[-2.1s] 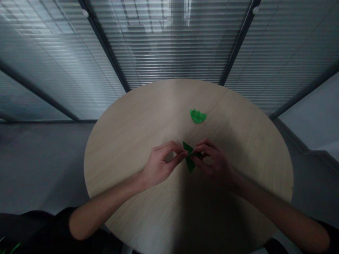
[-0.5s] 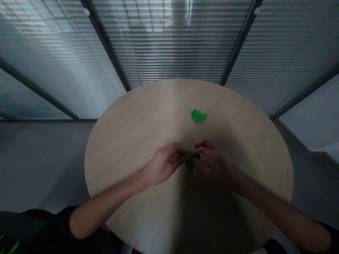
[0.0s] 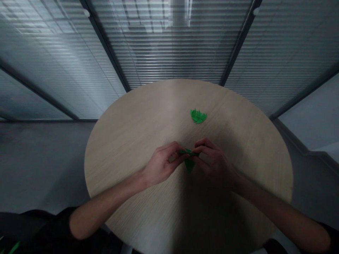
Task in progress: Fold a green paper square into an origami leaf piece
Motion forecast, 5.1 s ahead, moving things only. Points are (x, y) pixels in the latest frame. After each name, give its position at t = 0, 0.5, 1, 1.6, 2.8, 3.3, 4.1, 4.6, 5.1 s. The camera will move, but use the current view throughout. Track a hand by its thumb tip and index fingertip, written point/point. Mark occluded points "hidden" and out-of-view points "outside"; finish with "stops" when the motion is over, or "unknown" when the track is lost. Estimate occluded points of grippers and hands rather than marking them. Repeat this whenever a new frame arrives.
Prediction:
folded green origami paper: (190, 159) (190, 160) (191, 160) (191, 161) (192, 163) (189, 152) (194, 155) (192, 152) (191, 151)
left hand: (187, 155)/(186, 155) (187, 155)/(186, 156) (188, 155)/(185, 157) (185, 152)/(183, 161) (187, 156)/(187, 160) (185, 151)/(187, 151) (186, 161)/(191, 156) (186, 157)/(187, 154) (188, 159)/(185, 146)
right hand: (191, 156)/(191, 156) (193, 155)/(191, 157) (194, 155)/(191, 159) (194, 153)/(193, 158) (192, 156)/(190, 160) (193, 154)/(191, 144) (198, 151)/(191, 142) (193, 158)/(191, 151) (196, 154)/(193, 150)

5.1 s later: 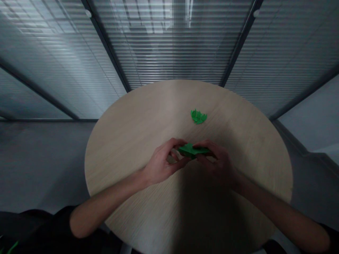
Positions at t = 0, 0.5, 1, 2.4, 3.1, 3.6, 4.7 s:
left hand: (188, 159)/(186, 145) (184, 153)/(180, 146) (186, 156)/(183, 143) (189, 161)/(188, 149) (185, 156)/(186, 154) (188, 158)/(189, 156) (187, 156)/(185, 156)

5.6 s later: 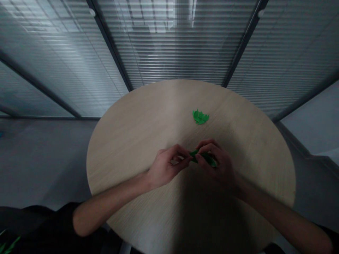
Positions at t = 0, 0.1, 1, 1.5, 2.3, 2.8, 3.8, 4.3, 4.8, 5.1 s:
left hand: (190, 160)/(189, 158) (190, 161)/(189, 159) (191, 160)/(189, 154) (193, 159)/(193, 154) (188, 158)/(188, 156) (188, 159)/(186, 154) (194, 162)/(196, 159) stops

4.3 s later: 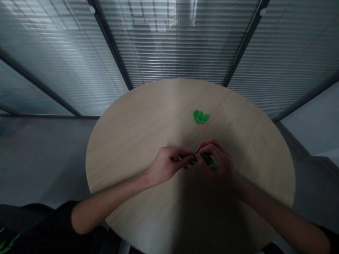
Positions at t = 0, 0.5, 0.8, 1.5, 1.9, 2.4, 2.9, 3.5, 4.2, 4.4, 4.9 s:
folded green origami paper: (202, 157) (203, 158) (203, 158) (203, 157) (202, 156) (198, 155) (198, 155) (198, 154) (195, 154) stops
left hand: (192, 159)/(196, 158) (194, 160)/(196, 159) (194, 160)/(196, 159) (194, 160)/(196, 159) (192, 160)/(195, 159) (192, 159)/(192, 159) (191, 155)/(191, 155) (189, 151)/(189, 156) (192, 156)/(191, 158) (191, 156)/(190, 158) (189, 157)/(188, 159)
right hand: (198, 155)/(200, 157) (197, 155)/(200, 157) (198, 155)/(200, 157) (198, 156)/(200, 157) (198, 155)/(196, 150) (197, 156)/(198, 156) (199, 153)/(199, 155) (199, 152)/(200, 153) (196, 155)/(195, 155) stops

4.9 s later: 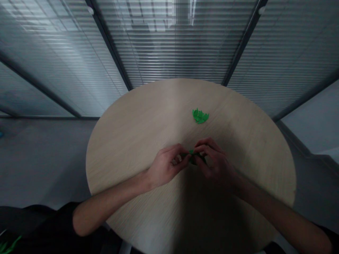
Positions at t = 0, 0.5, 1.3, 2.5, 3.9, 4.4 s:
left hand: (189, 157)/(188, 159) (188, 157)/(185, 160) (186, 158)/(186, 160) (186, 152)/(183, 163) (184, 151)/(182, 152) (185, 159)/(188, 149)
right hand: (195, 157)/(193, 156) (195, 156)/(192, 159) (193, 159)/(190, 158) (194, 158)/(190, 159) (192, 157)/(194, 145) (198, 154)/(196, 156)

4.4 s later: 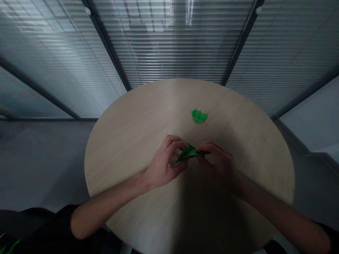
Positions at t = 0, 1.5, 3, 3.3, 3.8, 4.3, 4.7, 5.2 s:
folded green origami paper: (189, 153) (182, 156) (181, 154) stops
left hand: (184, 159)/(187, 149) (190, 159)/(187, 157) (185, 156)/(183, 154) (186, 156)/(183, 154) (185, 155)/(182, 154) stops
right hand: (197, 154)/(196, 155) (194, 157)/(196, 159) (192, 160)/(193, 155) (193, 159)/(195, 158) (193, 158)/(193, 155) stops

